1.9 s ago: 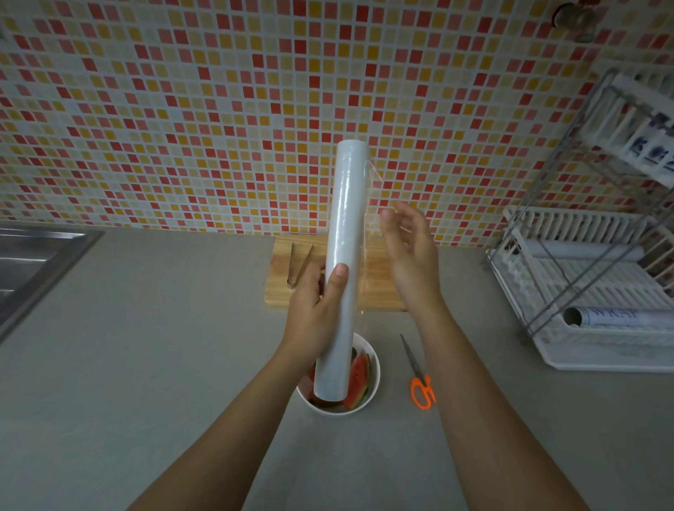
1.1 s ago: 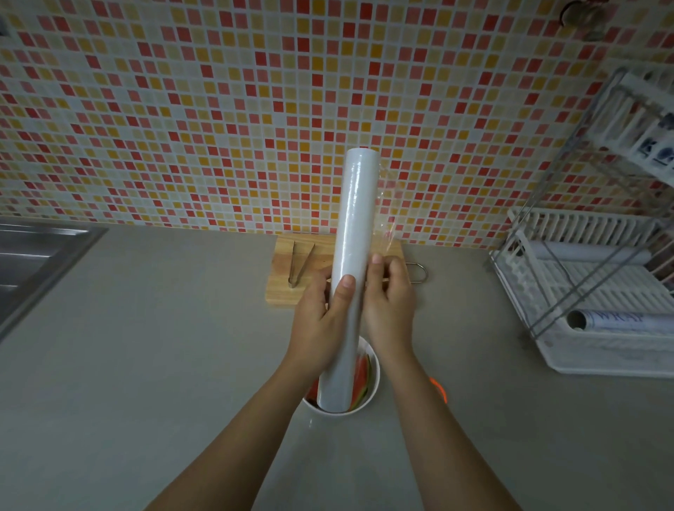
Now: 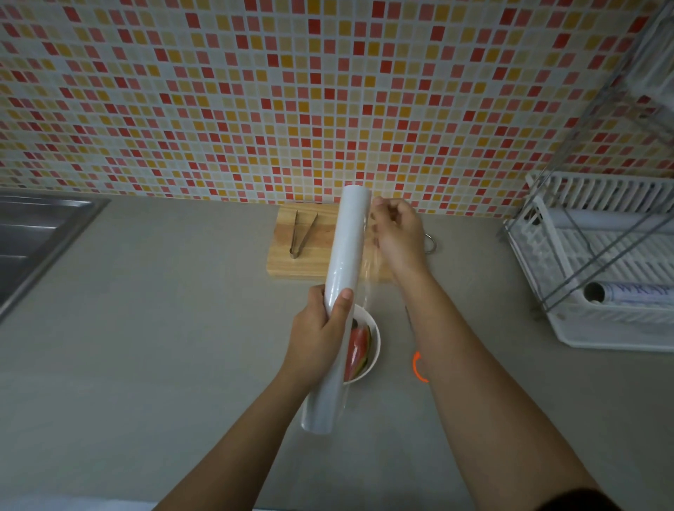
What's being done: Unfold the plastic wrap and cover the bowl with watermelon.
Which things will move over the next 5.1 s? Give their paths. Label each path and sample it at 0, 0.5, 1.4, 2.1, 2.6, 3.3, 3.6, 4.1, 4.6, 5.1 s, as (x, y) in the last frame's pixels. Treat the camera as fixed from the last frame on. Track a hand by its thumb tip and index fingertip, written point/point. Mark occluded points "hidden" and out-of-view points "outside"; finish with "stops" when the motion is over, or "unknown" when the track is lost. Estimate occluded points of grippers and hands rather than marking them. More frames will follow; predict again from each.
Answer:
plastic wrap roll: (338, 306) (330, 292) (332, 308) (348, 327) (356, 318) (349, 337) (348, 338) (350, 336) (350, 326) (357, 331)
left hand: (344, 287)/(338, 290) (335, 281)/(331, 287) (345, 287)/(330, 305) (365, 302)/(341, 313) (363, 286)/(351, 307) (361, 312)/(347, 327) (361, 317)/(341, 309) (368, 320)/(337, 306) (353, 310)/(341, 303) (362, 313)/(343, 302)
right hand: (382, 192)/(374, 205) (361, 292)/(351, 311) (392, 296)/(385, 313) (409, 229)/(403, 237) (403, 286)/(390, 303) (400, 308)/(392, 323) (392, 311)/(383, 324) (395, 343)/(370, 372) (397, 353)/(380, 370) (410, 354)/(390, 367)

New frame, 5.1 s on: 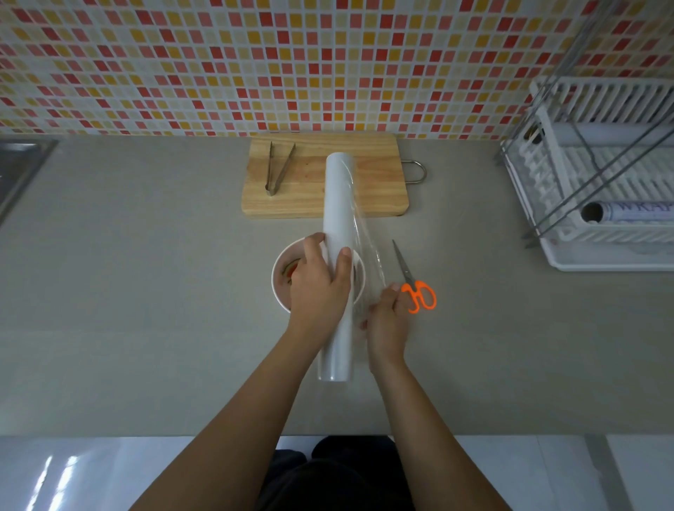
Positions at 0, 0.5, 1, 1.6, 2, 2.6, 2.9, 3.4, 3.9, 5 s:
plastic wrap roll: (338, 266) (348, 279) (354, 273) (347, 277) (344, 281) (337, 275) (335, 279) (336, 269) (331, 266) (299, 273)
left hand: (342, 247)/(322, 237) (360, 260)/(340, 245) (363, 253)/(344, 239) (360, 258)/(338, 243) (356, 260)/(335, 245) (344, 255)/(328, 242) (343, 258)/(323, 245) (347, 250)/(321, 237) (345, 252)/(324, 255) (298, 251)/(294, 257)
right hand: (396, 287)/(375, 300) (382, 179)/(361, 191) (376, 183)/(365, 192) (406, 177)/(390, 198) (393, 184)/(379, 198) (403, 207)/(387, 219) (418, 212)/(389, 228) (385, 267)/(372, 281) (395, 270)/(379, 281) (385, 270)/(375, 282)

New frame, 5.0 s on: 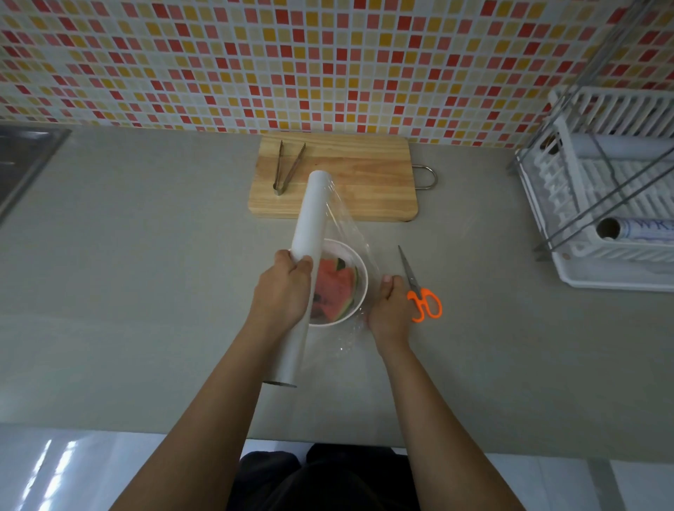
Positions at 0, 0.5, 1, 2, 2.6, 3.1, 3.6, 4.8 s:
plastic wrap roll: (302, 276) (291, 272) (284, 270) (243, 281) (255, 283) stops
left hand: (303, 254)/(299, 259) (302, 247)/(286, 262) (303, 254)/(276, 262) (250, 264)/(249, 264) (272, 262)/(256, 262) (269, 260)/(257, 263) stops
right hand: (390, 277)/(379, 289) (392, 280)/(382, 288) (389, 279)/(377, 292) (390, 277)/(381, 285) (419, 275)/(400, 283) (366, 260)/(362, 246) (378, 258)/(338, 259) (386, 230)/(351, 271)

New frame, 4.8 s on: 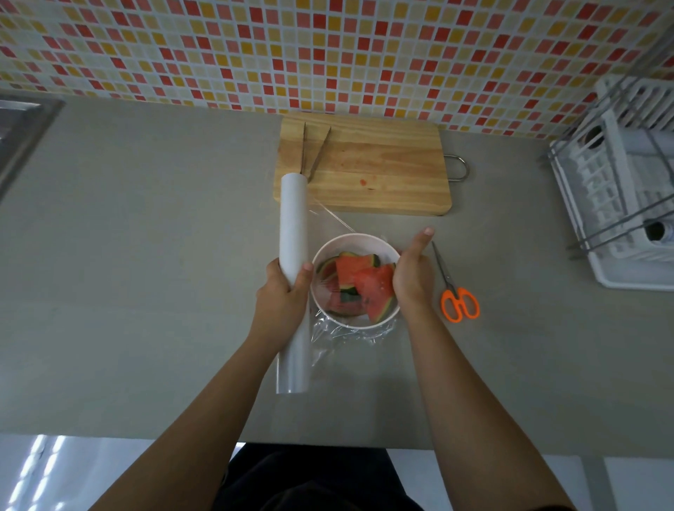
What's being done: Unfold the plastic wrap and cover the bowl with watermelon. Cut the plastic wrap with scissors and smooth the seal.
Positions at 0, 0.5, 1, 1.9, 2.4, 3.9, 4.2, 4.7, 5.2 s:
plastic wrap roll: (294, 281) (295, 281) (289, 278) (282, 277) (278, 264) (284, 253) (282, 255) (281, 258) (277, 260)
orange-handled scissors: (452, 289) (452, 289) (452, 289) (452, 289) (452, 289) (452, 286) (452, 288) (453, 268) (367, 220)
white bowl of watermelon: (357, 281) (358, 281) (352, 278) (356, 278) (360, 261) stops
left hand: (305, 262)/(290, 263) (306, 261)/(292, 263) (299, 259)/(285, 260) (282, 249)/(286, 272) (292, 262)/(279, 266) (290, 307)/(272, 296) (289, 307)/(271, 297) (288, 308)/(274, 303) (281, 305)/(280, 305)
right hand: (433, 228)/(391, 271) (403, 246)/(383, 244) (404, 231)/(379, 265) (410, 247)/(386, 267) (413, 231)/(389, 251) (453, 298)/(459, 282) (451, 303)/(456, 283) (457, 276)/(461, 262) (352, 230)/(365, 210)

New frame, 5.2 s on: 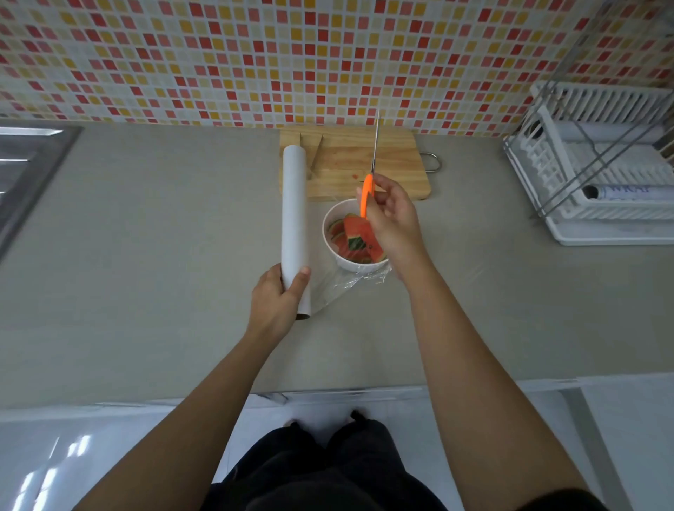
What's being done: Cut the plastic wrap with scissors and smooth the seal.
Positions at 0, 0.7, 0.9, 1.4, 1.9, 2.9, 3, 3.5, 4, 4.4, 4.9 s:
plastic wrap roll: (295, 231) (297, 232) (297, 232) (295, 233) (295, 230) (293, 231) (292, 235) (295, 234) (291, 238) (277, 234) (273, 238)
orange-handled scissors: (372, 174) (335, 351) (330, 367) (318, 330) (317, 309) (308, 255) (305, 251) (309, 249) (307, 246) (292, 252) (289, 224)
left hand: (302, 266)/(298, 271) (305, 265)/(302, 275) (302, 265)/(300, 274) (299, 264)/(302, 276) (290, 264)/(298, 285) (288, 269)/(299, 281) (287, 272)/(301, 272) (276, 222)/(286, 242) (288, 223)/(294, 233) (273, 217)/(279, 230) (268, 220)/(275, 231)
right hand: (359, 188)/(367, 175) (322, 361)/(326, 364) (319, 377)/(322, 379) (304, 340)/(309, 346) (309, 320)/(312, 327) (301, 263)/(302, 271) (299, 261)/(300, 266) (302, 262)/(302, 266) (298, 258)/(298, 262) (285, 261)/(285, 275) (283, 228)/(285, 246)

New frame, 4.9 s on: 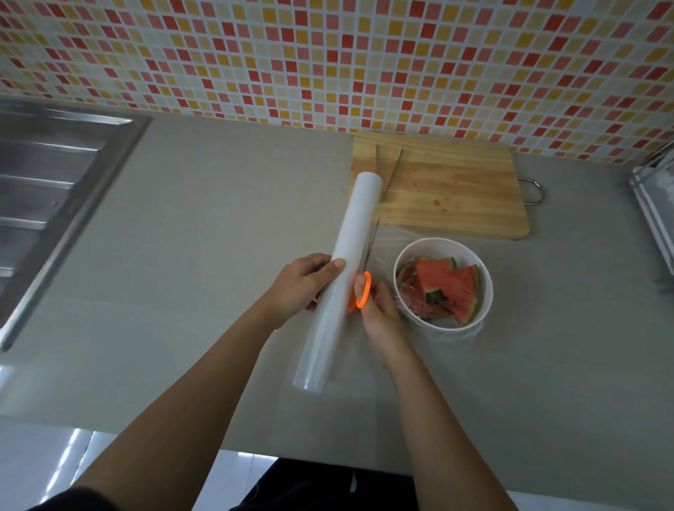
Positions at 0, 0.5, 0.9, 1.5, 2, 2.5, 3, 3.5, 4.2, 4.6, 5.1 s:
plastic wrap roll: (340, 278) (318, 281) (319, 277) (298, 279) (258, 280) (251, 303) (240, 303) (252, 305) stops
orange-handled scissors: (365, 272) (356, 261) (355, 256) (353, 234) (318, 241) (305, 302) stops
white bowl of watermelon: (442, 284) (442, 284) (442, 284) (442, 284) (442, 284) (442, 284) (442, 284) (442, 284) (442, 284) (433, 308) (435, 310)
left hand: (338, 259)/(343, 268) (320, 262)/(325, 268) (319, 255)/(324, 265) (300, 256)/(308, 268) (260, 258)/(268, 272) (248, 281)/(255, 297) (256, 292)/(231, 275) (265, 295)/(242, 278) (369, 268)/(385, 285) (381, 254)/(400, 273) (367, 270)/(377, 281)
right hand: (356, 273)/(352, 288) (345, 261)/(340, 283) (342, 248)/(337, 277) (347, 229)/(342, 253) (304, 252)/(314, 264) (299, 312)/(312, 305) (300, 315)/(309, 305) (309, 323)/(312, 308) (507, 243)/(460, 264) (492, 275)/(461, 305) (460, 238)/(449, 248)

